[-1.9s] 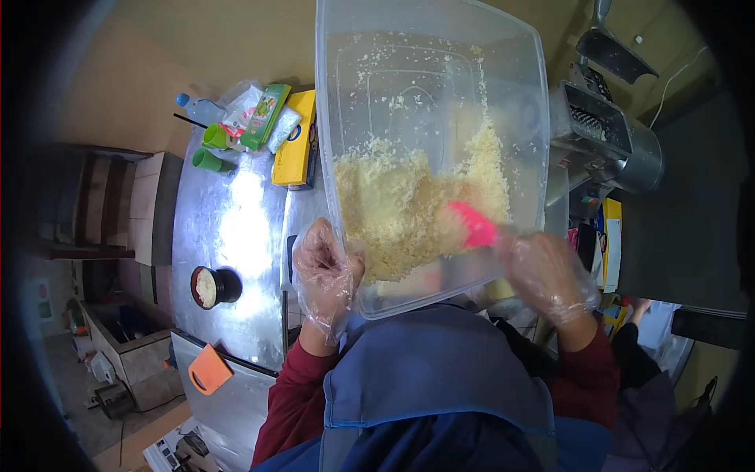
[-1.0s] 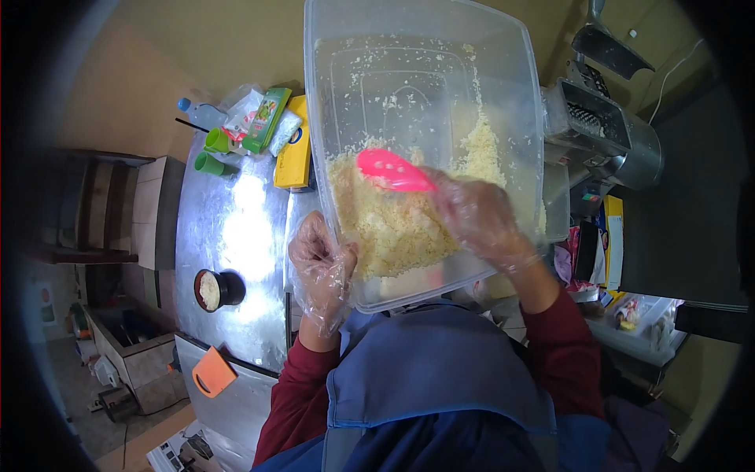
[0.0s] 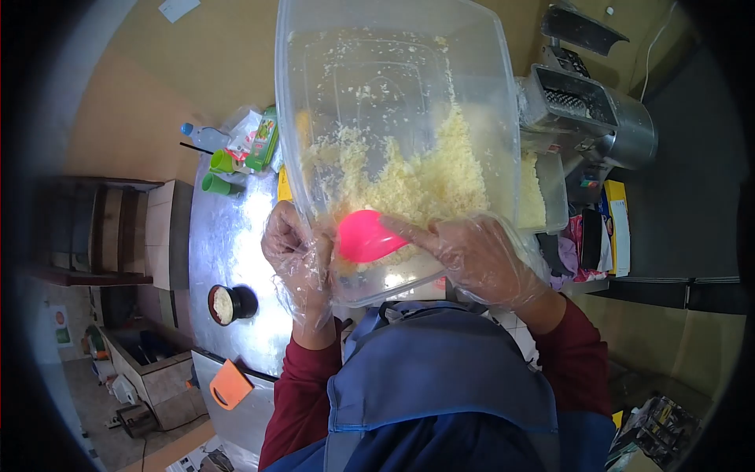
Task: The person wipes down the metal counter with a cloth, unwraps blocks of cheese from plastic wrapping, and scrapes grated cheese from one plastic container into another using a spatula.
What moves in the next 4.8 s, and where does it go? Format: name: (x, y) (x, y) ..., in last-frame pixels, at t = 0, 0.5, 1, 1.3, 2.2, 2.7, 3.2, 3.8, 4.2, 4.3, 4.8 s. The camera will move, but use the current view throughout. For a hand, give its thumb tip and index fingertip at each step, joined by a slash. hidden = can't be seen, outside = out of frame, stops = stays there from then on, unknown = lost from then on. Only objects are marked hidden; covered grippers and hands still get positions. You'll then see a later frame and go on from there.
large clear plastic tub: (395, 136) (409, 140) (391, 145) (361, 132) (419, 60) (441, 53) (443, 47) (439, 43) (441, 42) (443, 42) (448, 42)
pink plastic spatula: (375, 237) (469, 178) (473, 120) (440, 167) (452, 128) (443, 141) (419, 135) (444, 148) (457, 118) (421, 126) (433, 91)
left hand: (328, 228)/(304, 240) (339, 239)/(313, 249) (322, 244)/(303, 254) (286, 219)/(273, 234) (384, 112)/(361, 126) (410, 103)/(391, 116) (422, 102)/(402, 115) (426, 102)/(404, 117) (430, 103)/(410, 116) (435, 104)/(417, 116) (443, 103)/(424, 115)
right hand: (441, 237)/(409, 205) (496, 197)/(492, 184) (504, 159)/(500, 130) (487, 193)/(466, 153) (477, 144)/(468, 136) (466, 154)/(460, 144) (458, 141)/(449, 138) (471, 158)/(469, 160) (481, 146)/(468, 114) (456, 146)/(431, 120) (459, 109)/(435, 90)

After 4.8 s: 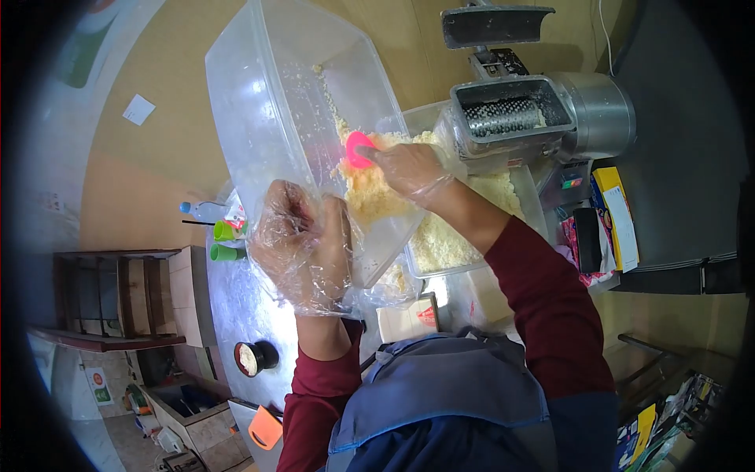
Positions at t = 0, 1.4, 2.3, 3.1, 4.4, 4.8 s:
pink plastic spatula: (362, 151) (414, 177) (415, 168) (405, 177) (395, 125) (401, 164)
left hand: (325, 198)/(304, 220) (346, 202)/(324, 222) (345, 211)/(324, 232) (335, 225)/(314, 247) (353, 227)/(333, 250) (348, 229)/(327, 253)
right hand: (392, 161)/(366, 148) (428, 182)/(415, 163) (438, 181)/(411, 159) (425, 191)/(410, 169) (422, 155)/(394, 127) (419, 186)/(395, 163)

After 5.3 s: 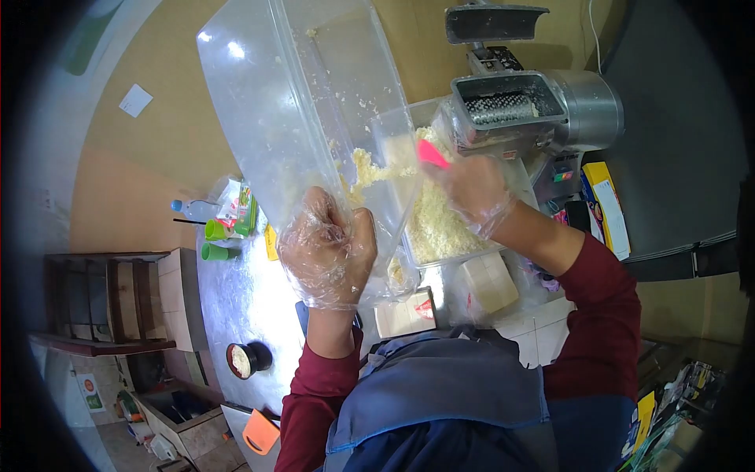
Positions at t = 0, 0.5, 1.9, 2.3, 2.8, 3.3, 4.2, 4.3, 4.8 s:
large clear plastic tub: (310, 120) (307, 122) (274, 231) (273, 243) (282, 238) (279, 243) (292, 239) (295, 237) (298, 240)
pink plastic spatula: (433, 156) (451, 168) (386, 212) (364, 268) (297, 288) (355, 249) (336, 270) (324, 248) (319, 309)
left hand: (351, 210)/(331, 233) (324, 215)/(304, 238) (253, 325)/(245, 327) (263, 331)/(253, 341) (268, 326)/(257, 329) (269, 327)/(258, 329) (279, 327)/(267, 332) stops
right hand: (446, 177)/(421, 163) (468, 189)/(438, 172) (430, 244)/(407, 197) (388, 270)/(390, 260) (323, 280)/(331, 270) (372, 250)/(374, 235) (355, 273)/(361, 257) (345, 255)/(348, 239) (347, 289)/(350, 278)

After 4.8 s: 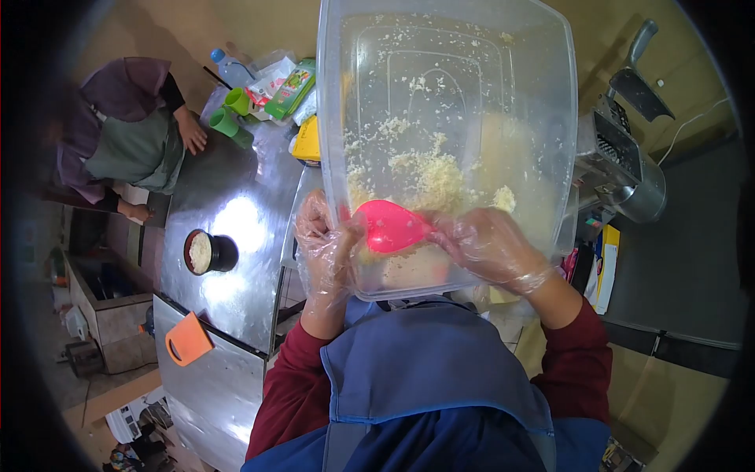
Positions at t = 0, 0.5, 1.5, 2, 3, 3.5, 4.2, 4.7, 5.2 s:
large clear plastic tub: (445, 142) (445, 140) (446, 127) (432, 104) (448, 71) (459, 44) (518, 52) (538, 56) (561, 68)
pink plastic spatula: (398, 227) (439, 220) (438, 178) (469, 88) (432, 162) (453, 151) (477, 124) (536, 125) (533, 113)
left hand: (356, 227)/(332, 227) (358, 224)/(334, 223) (362, 219)/(333, 227) (347, 219)/(313, 233) (368, 185)/(323, 206) (399, 153)/(369, 165) (477, 141)/(468, 157) (492, 139)/(485, 150) (521, 141)/(517, 151)
right hand: (456, 218)/(449, 208) (460, 230)/(456, 218) (480, 196)/(467, 163) (507, 142)/(497, 104) (469, 187)/(435, 161) (490, 185)/(462, 152) (500, 136)/(482, 113) (537, 132)/(533, 136) (535, 130)/(531, 116)

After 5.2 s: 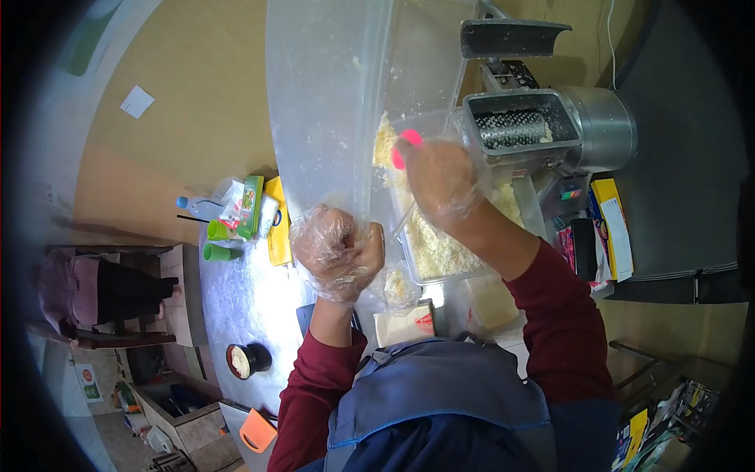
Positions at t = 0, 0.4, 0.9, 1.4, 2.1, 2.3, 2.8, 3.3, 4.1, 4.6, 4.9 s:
large clear plastic tub: (363, 112) (359, 112) (335, 117) (296, 138) (300, 145) (302, 145) (339, 139) (334, 133) (298, 136) (314, 144) (274, 165)
pink plastic spatula: (408, 150) (400, 155) (458, 196) (477, 202) (489, 228) (423, 200) (405, 173) (411, 176) (292, 147) (267, 45) (286, 245)
left hand: (363, 220)/(347, 245) (347, 216)/(333, 239) (315, 215)/(303, 241) (288, 240)/(281, 264) (297, 247)/(291, 268) (307, 250)/(301, 271) (321, 240)/(310, 265) (310, 242)/(303, 262) (296, 271)/(285, 296) (308, 292)/(292, 314) (272, 301)/(257, 311)
right hand: (416, 167)/(409, 153) (408, 168)/(405, 156) (485, 225)/(472, 187) (490, 228)/(488, 193) (509, 257)/(505, 221) (461, 230)/(444, 192) (424, 180)/(414, 168) (437, 187)/(415, 156) (349, 158)/(332, 97) (300, 103)/(280, 31) (346, 235)/(297, 204)

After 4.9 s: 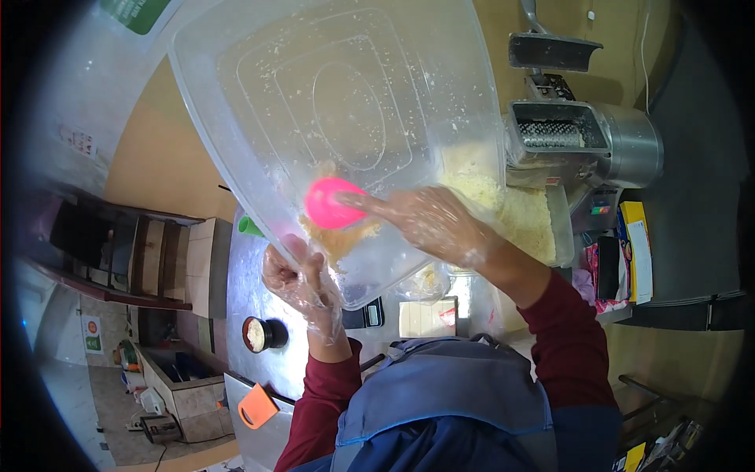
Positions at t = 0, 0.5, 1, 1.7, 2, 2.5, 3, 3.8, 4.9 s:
large clear plastic tub: (342, 130) (333, 138) (354, 139) (386, 133) (391, 129) (398, 129) (398, 123) (381, 123) (287, 200)
pink plastic spatula: (339, 204) (407, 195) (430, 196) (446, 184) (442, 140) (474, 195) (463, 118) (506, 209) (506, 213)
left hand: (317, 251)/(300, 259) (313, 257)/(298, 265) (339, 249)/(323, 274) (373, 245)/(357, 269) (383, 245)/(366, 270) (388, 236)/(376, 259) (390, 240)/(375, 262) (352, 227)/(338, 249) (253, 301)/(252, 289)
right hand: (394, 206)/(357, 167) (451, 214)/(412, 183) (461, 214)/(423, 188) (452, 182)/(459, 183) (451, 150)/(459, 150) (493, 195)/(485, 183) (487, 147)/(473, 118) (529, 244)/(521, 205) (523, 235)/(526, 207)

